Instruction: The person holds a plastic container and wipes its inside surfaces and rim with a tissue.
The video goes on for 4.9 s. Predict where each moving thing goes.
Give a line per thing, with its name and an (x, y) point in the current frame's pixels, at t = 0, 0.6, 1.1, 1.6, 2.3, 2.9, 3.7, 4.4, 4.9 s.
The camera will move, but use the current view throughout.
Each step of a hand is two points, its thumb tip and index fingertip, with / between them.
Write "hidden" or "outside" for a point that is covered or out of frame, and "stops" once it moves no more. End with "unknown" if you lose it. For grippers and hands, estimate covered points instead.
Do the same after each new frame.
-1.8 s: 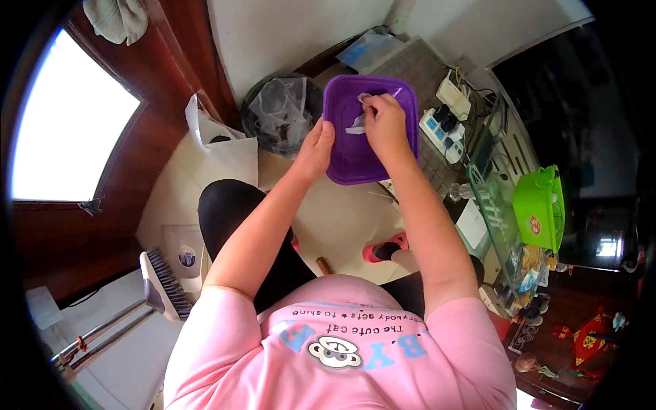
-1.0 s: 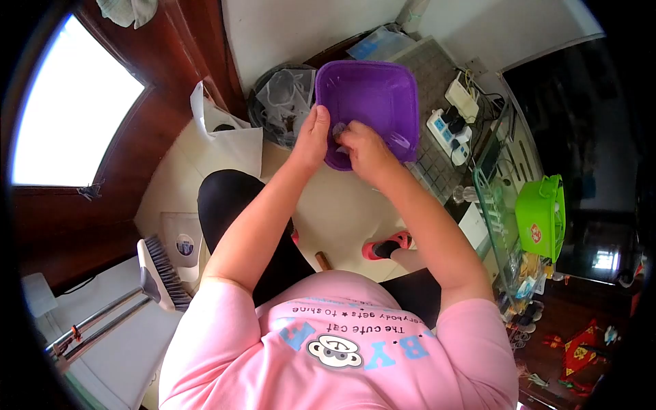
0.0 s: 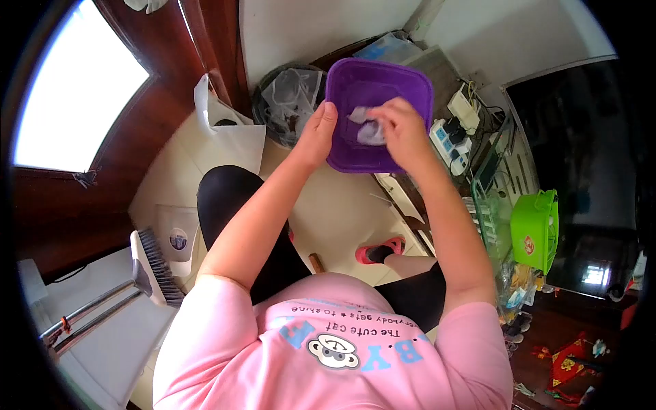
crumpled white tissue: (368, 126) (359, 100) (347, 103) (346, 138) (370, 101) (362, 87) (392, 89) (369, 138) (390, 86)
left hand: (329, 101)/(346, 99) (339, 104)/(349, 94) (337, 107)/(343, 93) (332, 104)/(341, 95) (335, 101)/(346, 95) (337, 103)/(347, 99) (343, 106)/(350, 103) (336, 104)/(340, 99) (353, 109)/(352, 98)
right hand: (380, 123)/(368, 117) (371, 91)/(370, 88) (353, 100)/(351, 96) (352, 135)/(348, 133) (374, 103)/(373, 95) (373, 94)/(366, 88) (402, 92)/(397, 90) (380, 138)/(375, 137) (403, 94)/(396, 90)

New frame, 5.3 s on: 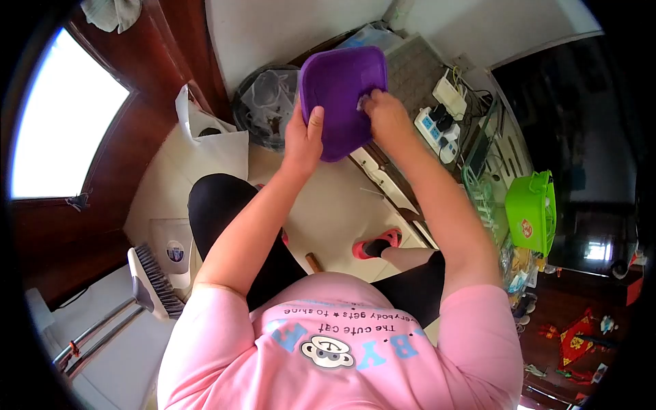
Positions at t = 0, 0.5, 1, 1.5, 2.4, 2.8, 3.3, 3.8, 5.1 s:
crumpled white tissue: (363, 102) (348, 123) (354, 117) (326, 129) (323, 126) (326, 128) (356, 120) (369, 120) (326, 135)
left hand: (321, 106)/(312, 90) (310, 108)/(305, 95) (304, 107)/(307, 93) (296, 104)/(301, 93) (301, 101)/(309, 94) (301, 102)/(309, 94) (306, 102)/(309, 90) (308, 101)/(310, 87) (304, 108)/(304, 95)
right hand: (370, 110)/(366, 107) (357, 130)/(349, 126) (365, 121)/(357, 119) (329, 130)/(325, 127) (336, 134)/(324, 128) (339, 136)/(326, 130) (366, 125)/(358, 121) (374, 112)/(370, 111) (333, 133)/(328, 129)

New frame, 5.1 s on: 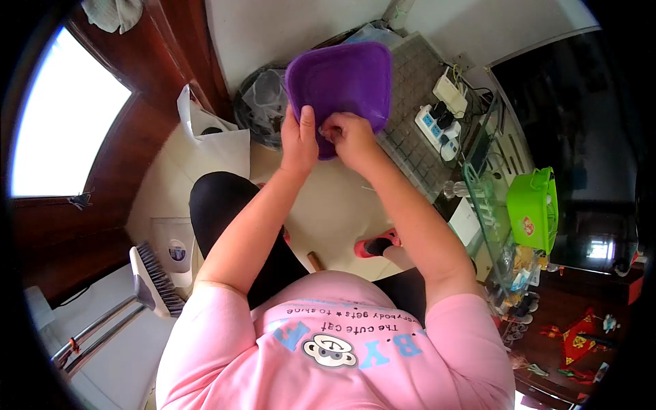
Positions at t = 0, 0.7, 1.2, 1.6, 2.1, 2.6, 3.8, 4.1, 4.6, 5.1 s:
purple plastic container: (339, 95) (307, 27) (287, 24) (289, 29) (286, 30) (293, 33) (291, 30) (295, 32) (338, 49) (322, 51)
crumpled white tissue: (326, 131) (336, 48) (280, 53) (272, 72) (264, 64) (265, 62) (281, 63) (279, 63) (344, 21) (370, 27)
left hand: (304, 104)/(304, 92) (268, 38)/(271, 28) (253, 32)/(258, 32) (255, 36)/(261, 37) (243, 41)/(255, 41) (241, 39)/(264, 41) (256, 33)/(263, 34) (259, 34)/(266, 36) (298, 41)/(301, 46) (271, 42)/(284, 47)
right hand: (333, 130)/(328, 126) (345, 54)/(339, 47) (288, 55)/(284, 51) (282, 70)/(277, 69) (270, 67)/(267, 64) (272, 63)/(268, 60) (291, 69)/(286, 64) (290, 67)/(282, 64) (348, 20)/(349, 21) (338, 86)/(336, 84)

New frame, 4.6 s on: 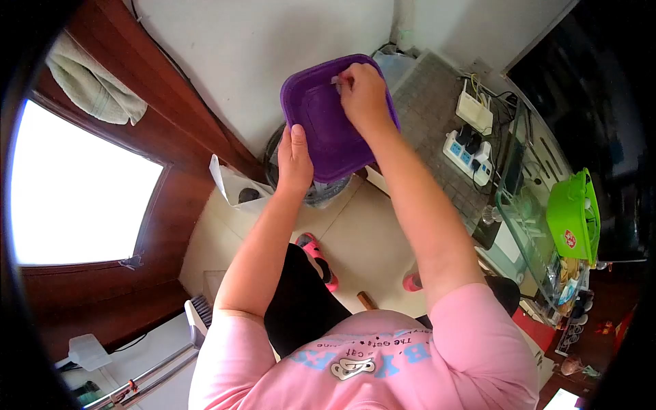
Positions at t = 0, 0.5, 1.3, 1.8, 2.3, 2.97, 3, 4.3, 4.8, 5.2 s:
purple plastic container: (339, 118) (325, 120) (374, 134) (427, 152) (423, 152) (393, 130) (392, 128) (362, 114) (351, 109) (344, 108)
crumpled white tissue: (337, 83) (365, 85) (412, 90) (447, 101) (380, 104) (358, 192) (359, 190) (378, 154) (440, 113) (420, 125)
left hand: (294, 124)/(303, 119) (272, 127)/(289, 121) (323, 128)/(333, 123) (382, 138)/(387, 127) (369, 135)/(379, 129) (343, 125)/(351, 119) (346, 125)/(353, 118) (319, 122)/(326, 113) (302, 120)/(312, 112) (297, 122)/(309, 113)
right hand: (342, 81)/(343, 82) (351, 153)/(348, 150) (422, 94)/(420, 88) (454, 102)/(453, 99) (378, 104)/(377, 99) (364, 188)/(360, 186) (366, 189)/(362, 187) (385, 161)/(380, 157) (441, 122)/(440, 117) (419, 131)/(418, 127)

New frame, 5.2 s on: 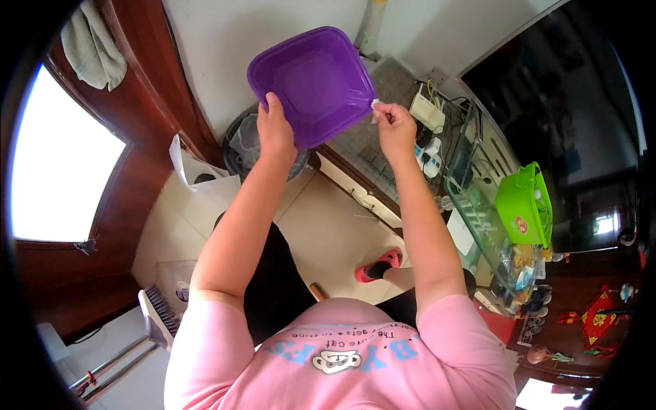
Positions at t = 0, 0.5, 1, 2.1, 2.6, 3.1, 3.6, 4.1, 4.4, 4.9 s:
purple plastic container: (312, 86) (319, 83) (317, 80) (312, 84) (298, 74) (306, 77) (320, 99) (337, 119) (335, 117) (344, 114)
crumpled white tissue: (376, 108) (388, 97) (400, 94) (380, 103) (397, 119) (384, 92) (364, 117) (308, 86) (345, 68) (387, 77)
left hand: (269, 92)/(279, 89) (273, 92)/(276, 86) (268, 92)/(271, 84) (265, 95)/(268, 89) (248, 94)/(257, 88) (258, 94)/(262, 87) (296, 99)/(284, 84) (314, 114)/(310, 105) (313, 113)/(309, 89) (315, 112)/(312, 87)
right hand: (375, 113)/(375, 109) (393, 100)/(393, 96) (413, 91)/(407, 91) (377, 103)/(376, 96) (395, 122)/(393, 119) (383, 97)/(384, 87) (369, 129)/(368, 115) (322, 95)/(306, 90) (349, 71)/(345, 63) (386, 79)/(387, 72)

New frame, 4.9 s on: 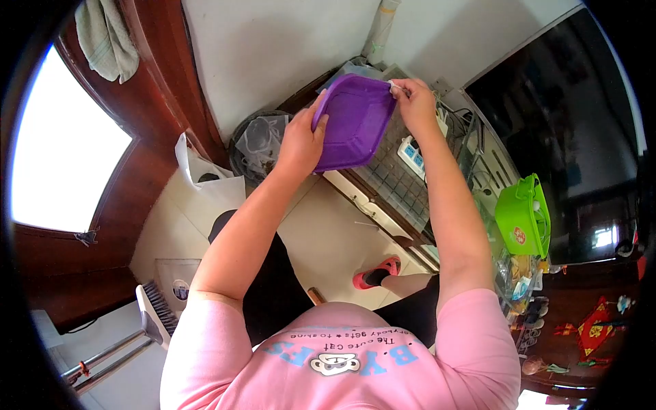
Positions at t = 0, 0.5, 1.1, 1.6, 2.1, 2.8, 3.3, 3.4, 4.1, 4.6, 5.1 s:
purple plastic container: (353, 121) (334, 99) (325, 95) (317, 78) (311, 77) (325, 89) (316, 75) (309, 73) (330, 79) (335, 117) (333, 127)
crumpled white tissue: (395, 87) (375, 115) (375, 130) (341, 134) (348, 120) (388, 98) (356, 117) (346, 118) (371, 123) (396, 104) (335, 87)
left hand: (325, 117)/(323, 93) (299, 100)/(296, 93) (283, 95)/(284, 94) (283, 95)/(285, 92) (280, 98)/(282, 94) (296, 104)/(301, 98) (296, 104)/(300, 95) (292, 105)/(295, 95) (313, 124)/(308, 85) (314, 120)/(322, 120) (322, 121)/(332, 118)
right hand: (393, 89)/(395, 83) (372, 112)/(371, 113) (371, 127)/(369, 126) (342, 132)/(343, 126) (347, 117)/(345, 119) (383, 98)/(388, 98) (354, 111)/(352, 119) (347, 112)/(345, 119) (368, 116)/(367, 125) (394, 110)/(393, 106) (342, 88)/(342, 82)

